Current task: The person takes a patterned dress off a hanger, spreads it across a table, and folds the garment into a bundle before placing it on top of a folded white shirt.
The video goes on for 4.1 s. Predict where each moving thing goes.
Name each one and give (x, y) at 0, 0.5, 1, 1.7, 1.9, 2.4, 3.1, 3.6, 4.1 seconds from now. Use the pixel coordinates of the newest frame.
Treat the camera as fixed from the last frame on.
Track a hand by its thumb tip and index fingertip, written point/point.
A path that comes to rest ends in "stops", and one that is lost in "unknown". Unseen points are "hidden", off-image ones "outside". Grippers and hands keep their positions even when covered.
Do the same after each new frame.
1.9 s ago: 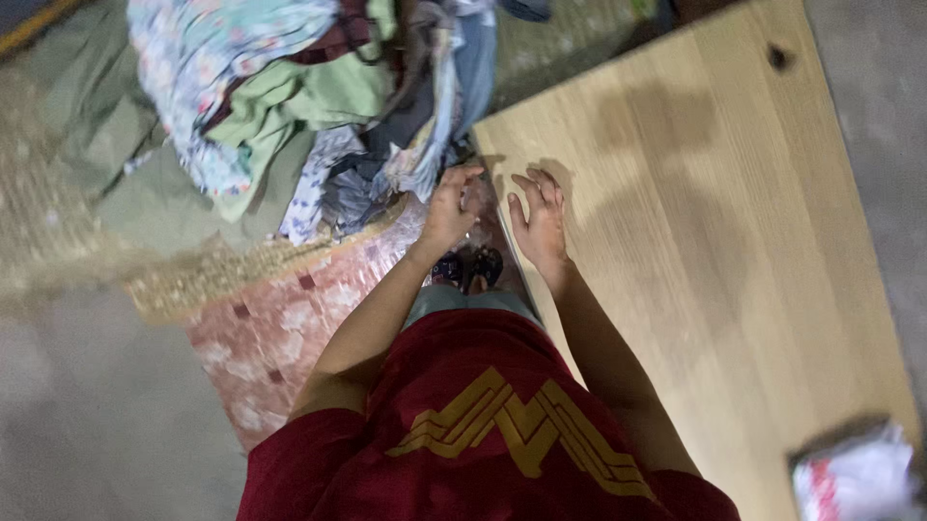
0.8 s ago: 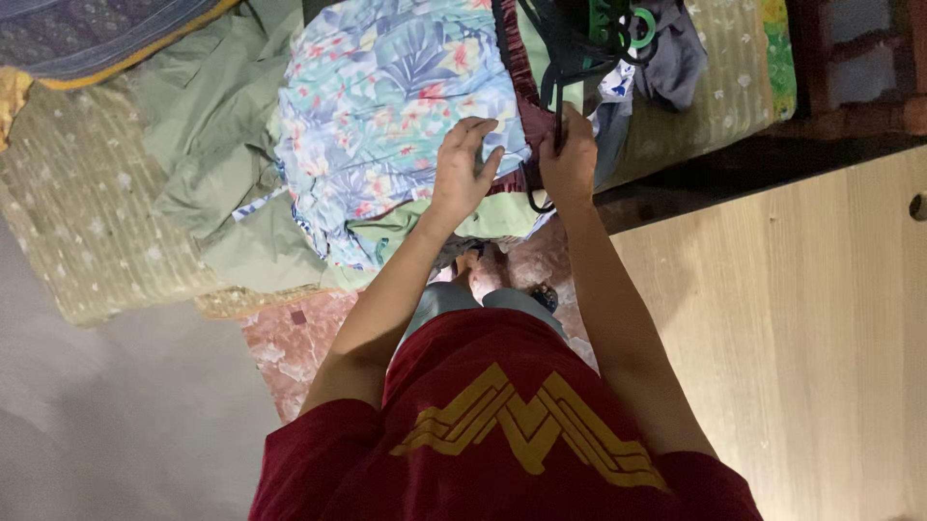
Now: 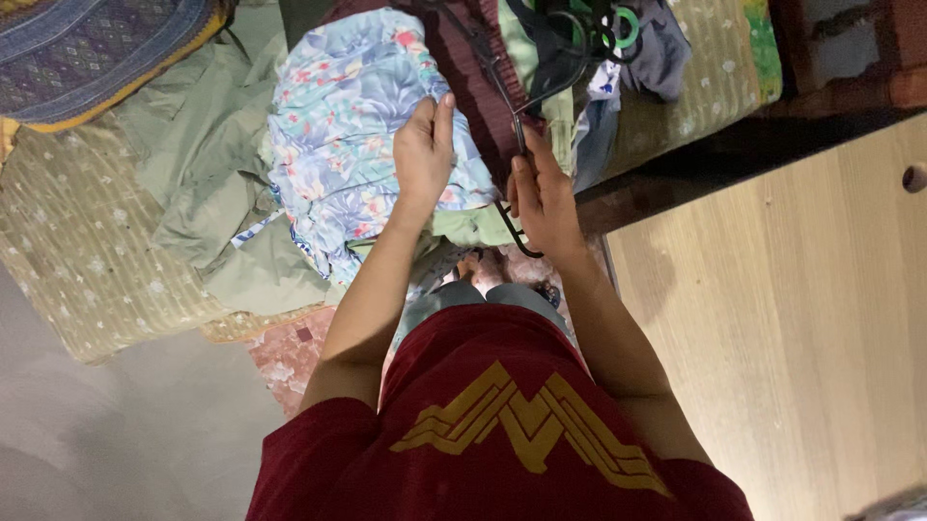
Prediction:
blue-green floral dress: (369, 137) (432, 190) (685, 440) outside outside (621, 475) (643, 406) stops
black plastic hanger: (495, 98) (642, 199) outside outside outside outside outside outside outside
left hand: (449, 96)/(437, 130) (648, 303)/(622, 322) outside outside outside outside outside outside outside
right hand: (517, 163)/(518, 124) (617, 284)/(634, 264) outside outside outside outside outside outside outside

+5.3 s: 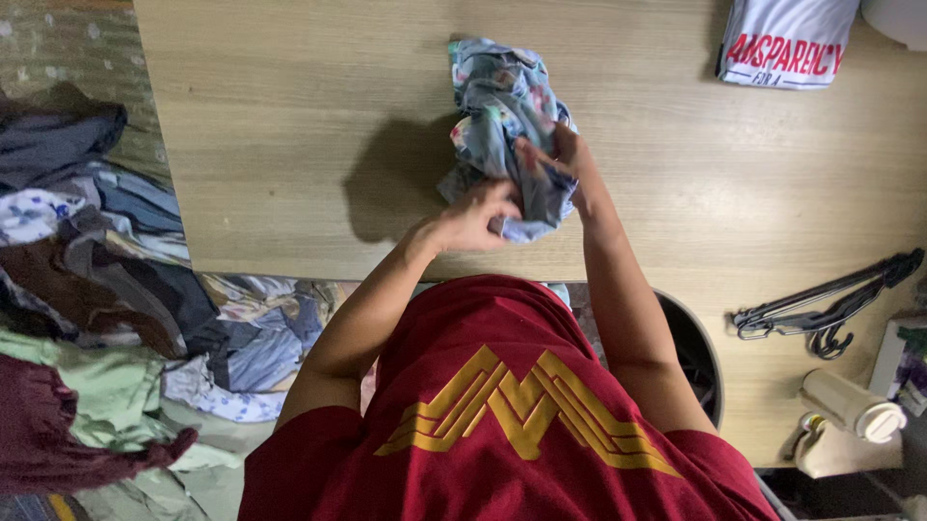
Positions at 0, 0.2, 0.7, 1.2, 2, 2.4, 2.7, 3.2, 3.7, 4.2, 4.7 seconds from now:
blue-green floral dress: (510, 133) (514, 137) (544, 166) (519, 159) (533, 114) (533, 129) (526, 140) (507, 115) (488, 122) (499, 117) (526, 128)
left hand: (513, 245)/(514, 226) (513, 193)/(487, 208) (551, 158)/(553, 168) (557, 154)/(522, 156) (460, 78)/(480, 75) (528, 132)/(521, 107) (557, 183)/(537, 76) (551, 161)/(575, 117) (497, 87)/(514, 89) (466, 97)/(484, 88) (519, 131)/(531, 131)
right hand: (521, 143)/(533, 139) (552, 143)/(545, 145) (631, 174)/(628, 177) (583, 162)/(572, 152) (708, 120)/(684, 109) (672, 148)/(725, 102) (587, 156)/(604, 116) (591, 153)/(597, 127) (562, 189)/(568, 158) (605, 142)/(629, 108) (626, 120)/(623, 92)

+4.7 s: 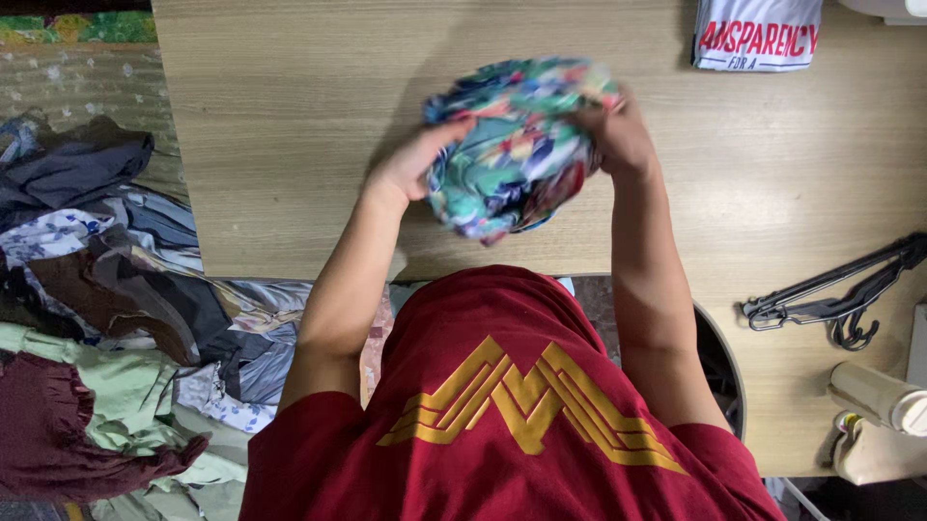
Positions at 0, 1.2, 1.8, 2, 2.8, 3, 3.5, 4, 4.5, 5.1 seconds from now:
blue-green floral dress: (510, 145) (478, 145) (492, 144) (495, 147) (500, 140) (491, 144) (485, 145) (484, 146) (482, 147) (505, 146)
left hand: (471, 123)/(488, 127) (471, 123)/(498, 110) (486, 147)/(485, 125) (457, 105)/(474, 116) (488, 141)/(481, 112) (477, 123)/(476, 115) (455, 103)/(479, 104) (472, 114)/(487, 112) (462, 118)/(484, 110) (502, 220)/(495, 160)
right hand: (573, 108)/(569, 84) (502, 178)/(507, 145) (558, 151)/(560, 137) (593, 115)/(599, 108) (587, 136)/(594, 103) (590, 139)/(585, 98) (565, 137)/(571, 143) (515, 154)/(515, 148) (515, 177)/(521, 132) (655, 74)/(664, 40)

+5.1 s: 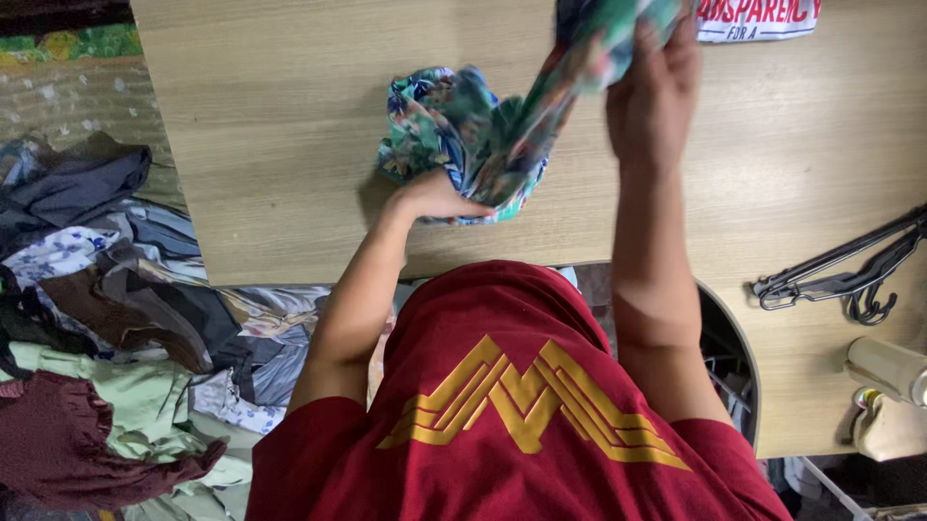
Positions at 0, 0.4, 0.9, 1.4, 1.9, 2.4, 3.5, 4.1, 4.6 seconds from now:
blue-green floral dress: (485, 133) (453, 144) (457, 137) (471, 123) (467, 138) (463, 140) (462, 136) (469, 136) (481, 139)
left hand: (492, 209)/(480, 148) (482, 144)/(483, 142) (429, 100)/(464, 106) (465, 146)/(472, 139) (481, 139)/(478, 119) (422, 115)/(454, 97) (435, 119)/(451, 108) (466, 173)/(467, 144) (467, 169)/(466, 138)
right hand: (630, 43)/(636, 5) (499, 155)/(499, 124) (487, 168)/(492, 158) (542, 55)/(541, 38) (532, 111)/(524, 95) (536, 142)/(522, 103) (518, 154)/(511, 144) (584, 86)/(553, 76) (597, 86)/(559, 79)

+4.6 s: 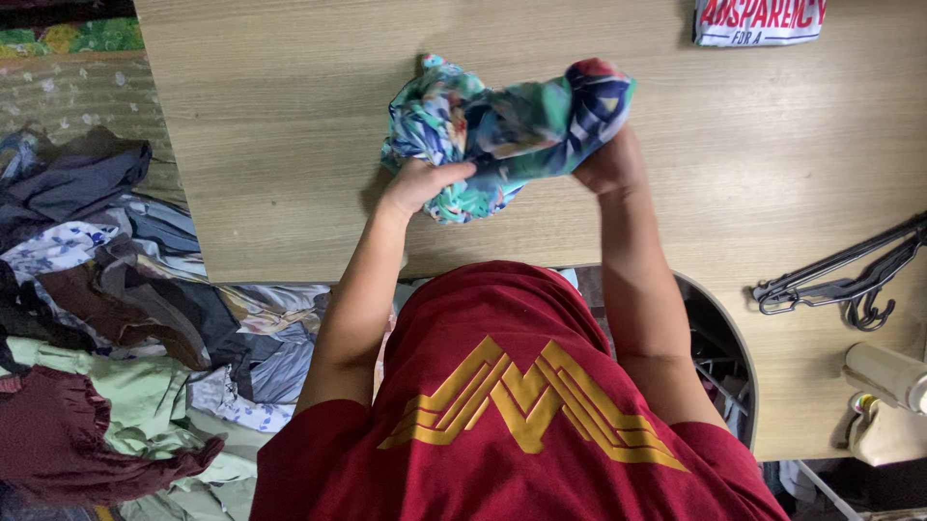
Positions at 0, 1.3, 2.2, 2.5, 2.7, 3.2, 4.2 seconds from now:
blue-green floral dress: (485, 137) (476, 153) (434, 100) (508, 48) (518, 50) (573, 88) (578, 118)
left hand: (470, 167)/(470, 135) (463, 237)/(451, 212) (226, 39)/(193, 1) (247, 42)/(220, 16) (355, 62)/(338, 44) (503, 188)/(496, 136) (519, 113)/(520, 105)
right hand: (604, 88)/(566, 80) (575, 94)/(558, 106) (602, 95)/(601, 80) (765, 30)/outside (580, 93)/(616, 10) (599, 81)/(581, 100) (644, 105)/(627, 87)

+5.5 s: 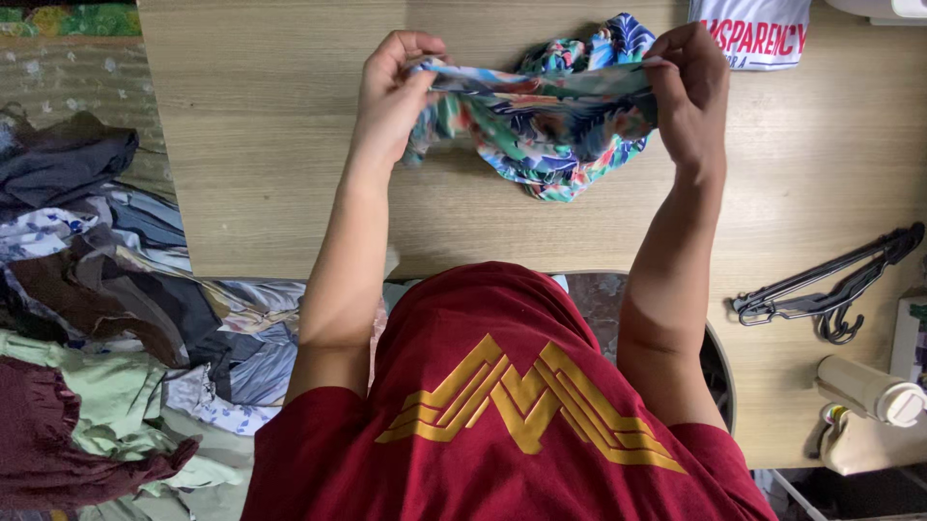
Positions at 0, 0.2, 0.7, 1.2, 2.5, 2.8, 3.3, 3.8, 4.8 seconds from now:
blue-green floral dress: (550, 109) (560, 109) (562, 101) (574, 97) (541, 116) (534, 114) (524, 131) (559, 118) (471, 155)
left hand: (436, 69)/(438, 49) (420, 77)/(429, 41) (521, 131)/(514, 131) (509, 131)/(511, 130) (434, 117)/(433, 103) (410, 135)/(409, 131) (425, 194)/(430, 192) (516, 187)/(514, 145) (156, 122)/(139, 102)
right hand: (658, 66)/(655, 63) (625, 114)/(640, 88) (568, 89)/(577, 78) (527, 131)/(524, 104) (613, 114)/(608, 94) (590, 166)/(587, 161) (555, 215)/(551, 210) (515, 170)/(517, 153) (663, 219)/(658, 219)

